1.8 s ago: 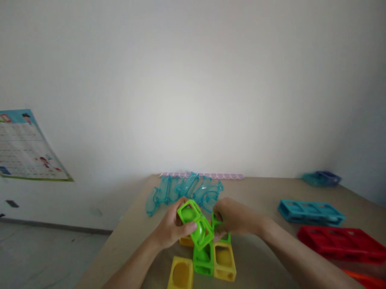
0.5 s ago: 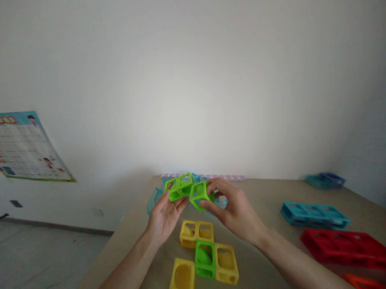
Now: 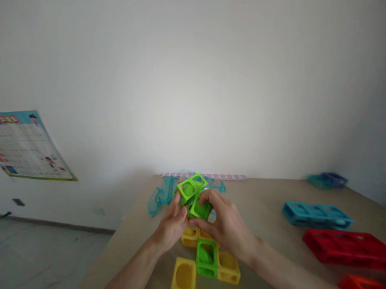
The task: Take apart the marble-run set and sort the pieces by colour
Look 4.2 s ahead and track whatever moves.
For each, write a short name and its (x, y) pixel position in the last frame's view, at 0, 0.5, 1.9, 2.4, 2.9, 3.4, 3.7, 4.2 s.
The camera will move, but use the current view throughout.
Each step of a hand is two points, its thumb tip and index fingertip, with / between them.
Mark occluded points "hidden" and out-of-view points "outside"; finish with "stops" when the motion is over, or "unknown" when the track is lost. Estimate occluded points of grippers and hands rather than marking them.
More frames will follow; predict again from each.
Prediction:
green two-cube block: (192, 187) (194, 191) (194, 193) (189, 189) (196, 195) (196, 194) (195, 193) (186, 187)
green cube: (201, 208) (195, 213) (192, 211) (186, 207) (189, 213) (189, 216) (186, 213) (180, 209)
green cube: (207, 258) (207, 258) (216, 252) (222, 238) (228, 223) (208, 217) (203, 212) (197, 204)
yellow cube: (184, 275) (184, 275) (192, 244) (200, 234) (208, 244) (200, 249) (200, 245) (200, 237)
yellow cube: (229, 267) (229, 267) (241, 271) (248, 251) (235, 235) (224, 220) (218, 212) (221, 206)
left hand: (187, 205)/(180, 180) (185, 211)/(184, 183) (187, 199)/(187, 188) (182, 199)/(183, 185) (183, 204)/(190, 189) (184, 206)/(190, 187) (188, 213)/(191, 188) (184, 211)/(185, 187)
right hand: (193, 220)/(202, 208) (195, 224)/(193, 217) (223, 245)/(224, 246) (223, 230)/(224, 230) (234, 222)/(230, 218) (214, 230)/(208, 209) (208, 222)/(205, 198) (209, 210)/(209, 196)

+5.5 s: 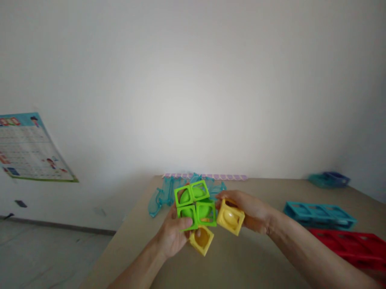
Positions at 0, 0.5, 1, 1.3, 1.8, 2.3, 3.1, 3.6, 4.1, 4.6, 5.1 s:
green two-cube block: (192, 193) (185, 188) (192, 198) (193, 200) (225, 228) (223, 230) (220, 244) (220, 235) (220, 240) (218, 240) (232, 223)
green cube: (188, 217) (183, 211) (178, 217) (178, 221) (212, 264) (213, 269) (207, 271) (209, 267) (207, 268) (205, 268) (220, 256)
green cube: (206, 214) (199, 200) (198, 221) (199, 226) (243, 270) (245, 273) (238, 272) (240, 264) (238, 268) (236, 269) (247, 257)
yellow cube: (202, 239) (199, 236) (205, 246) (208, 251) hidden hidden hidden hidden hidden hidden hidden
yellow cube: (231, 218) (216, 261) (223, 260) (227, 259) hidden hidden hidden hidden hidden hidden hidden
left hand: (193, 221)/(191, 192) (185, 208)/(189, 190) (182, 213)/(189, 188) (184, 215)/(188, 187) (208, 252)/(208, 214) (216, 259)/(200, 207) (222, 278)/(205, 222) (215, 269)/(204, 214) (224, 275)/(215, 224) (220, 269)/(211, 227) (222, 262)/(212, 215)
right hand: (217, 199)/(219, 209) (200, 242)/(203, 230) unknown

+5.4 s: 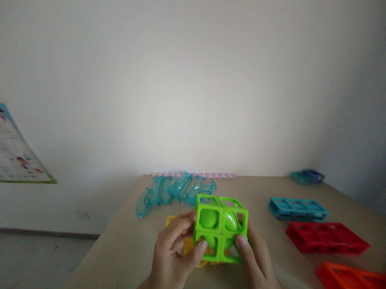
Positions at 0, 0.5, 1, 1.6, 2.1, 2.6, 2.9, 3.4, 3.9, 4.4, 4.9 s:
green two-cube block: (221, 215) (222, 215) (218, 214) (216, 212) (237, 175) (280, 179) (283, 180) stops
green cube: (207, 246) (206, 245) (206, 243) (203, 240) (233, 194) (283, 190) (288, 188) stops
green cube: (232, 248) (231, 248) (231, 245) (228, 244) (253, 192) (292, 190) (298, 188) stops
yellow cube: (202, 262) (202, 262) (202, 262) (202, 262) (202, 262) (202, 262) (202, 262) (208, 248) (219, 235) (222, 228) (227, 221)
yellow cube: hidden hidden (227, 259) (227, 259) (227, 259) (227, 259) (227, 259) (231, 247) (245, 238) (247, 233) (249, 237)
yellow cube: (171, 221) (171, 221) (171, 221) (171, 221) (171, 221) (171, 221) (171, 221) (187, 229) (199, 233) (200, 238) (205, 247)
yellow cube: (191, 226) (191, 226) (191, 226) (191, 226) (191, 226) (191, 226) (191, 226) (198, 224) (203, 225) (204, 225) (206, 224)
left hand: (203, 243)/(200, 219) (202, 241)/(204, 220) (201, 231)/(200, 221) (198, 227)/(198, 215) (187, 217)/(188, 209) (180, 207)/(181, 208) (183, 209)/(185, 214) (188, 214)/(191, 215) (200, 229)/(203, 219) (199, 229)/(199, 223) (203, 235)/(199, 223)
right hand: (238, 247)/(239, 217) (235, 245)/(239, 217) (234, 235)/(227, 217) (231, 231)/(224, 212) (250, 180)/(249, 186) (278, 177)/(290, 180) (239, 218)/(236, 197) (219, 267)/(213, 241) (224, 249)/(222, 237) (225, 242)/(224, 229) (234, 232)/(230, 219)

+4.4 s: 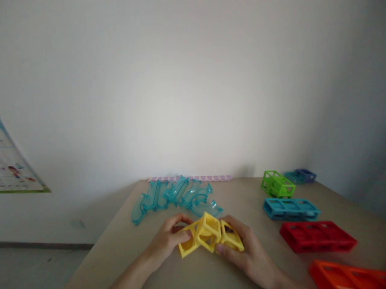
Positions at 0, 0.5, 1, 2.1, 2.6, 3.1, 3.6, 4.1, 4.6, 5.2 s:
yellow cube: (209, 231) (213, 224) (212, 228) (204, 240) (223, 273) (211, 228) (202, 217) (204, 228) (215, 243) (213, 250)
yellow cube: (231, 235) (232, 238) (234, 239) (228, 239) (221, 229) (189, 213) (179, 211) (182, 214) (193, 224) (192, 222)
yellow cube: (188, 242) (191, 251) (176, 239) (181, 267) (189, 281) (202, 267) (210, 254) (226, 213) (214, 215) (212, 223)
yellow cube: (197, 229) (198, 228) (187, 216) (185, 232) (201, 257) (194, 237) (186, 228) (186, 238) (197, 251) (191, 252)
left hand: (193, 233)/(193, 227) (196, 239)/(193, 228) (183, 219)/(189, 214) (197, 248)/(195, 219) (210, 274)/(214, 237) (206, 245)/(207, 225) (199, 234)/(199, 221) (195, 225)/(195, 220) (206, 238)/(202, 224) (203, 237)/(203, 222)
right hand: (218, 246)/(217, 232) (225, 234)/(223, 222) (225, 247)/(225, 226) (224, 231)/(216, 229) (224, 225)/(214, 220) (224, 232)/(210, 221) (219, 255)/(203, 241) (229, 216)/(230, 214) (225, 236)/(219, 215) (225, 241)/(224, 221)

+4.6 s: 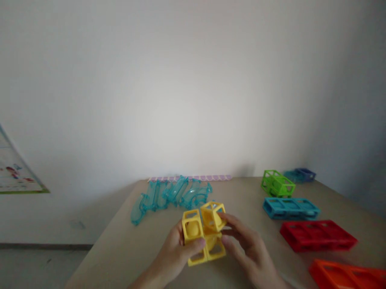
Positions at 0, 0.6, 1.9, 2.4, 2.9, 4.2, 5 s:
yellow cube: (215, 246) (212, 252) (213, 257) (209, 252) (209, 252) hidden (260, 189)
yellow cube: (192, 226) (191, 224) (188, 228) (190, 231) (191, 229) hidden (248, 179)
yellow cube: (213, 217) (211, 224) (208, 227) (209, 232) (209, 229) hidden (255, 178)
yellow cube: (197, 252) (191, 253) (192, 259) (191, 250) (191, 247) hidden (252, 190)
clear blue curved track: (207, 209) (207, 209) (207, 209) (207, 209) (207, 209) hidden (201, 224)
left hand: (206, 239)/(202, 224) (203, 238)/(203, 223) (202, 237)/(197, 220) (201, 250)/(192, 212) (197, 249)/(201, 228) (190, 230)/(194, 218) (184, 224)/(185, 208)
right hand: (225, 237)/(219, 215) (225, 241)/(224, 221) unknown

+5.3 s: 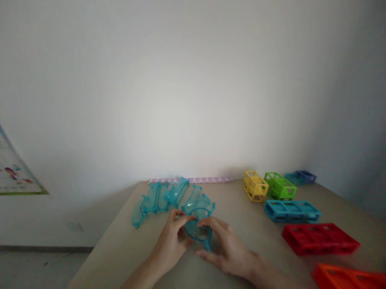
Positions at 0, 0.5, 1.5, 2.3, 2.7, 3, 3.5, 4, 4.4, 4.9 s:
clear blue curved track: (198, 230) (191, 218) (190, 218) (183, 212) (182, 211) (181, 212) (183, 214) (184, 220) (193, 248) (190, 241)
clear blue curved track: (199, 208) (203, 209) (207, 201) (209, 215) (217, 199) (221, 192) (218, 203) (209, 218) (209, 223) (210, 242)
left hand: (190, 237)/(196, 220) (190, 221)/(190, 221) (188, 219)/(190, 218) (178, 211)/(177, 210) (180, 212)/(180, 209) (180, 212)/(181, 209) (180, 212)/(181, 211) (182, 213)/(183, 211) (201, 241)/(203, 229) (203, 248)/(204, 227)
right hand: (201, 254)/(200, 227) (208, 218)/(204, 212) (219, 203)/(215, 213) (217, 221)/(215, 215) (230, 200)/(226, 211) (228, 198)/(230, 198) (223, 204)/(220, 199) (215, 221)/(210, 218) (209, 234)/(210, 207) (203, 233)/(201, 235)

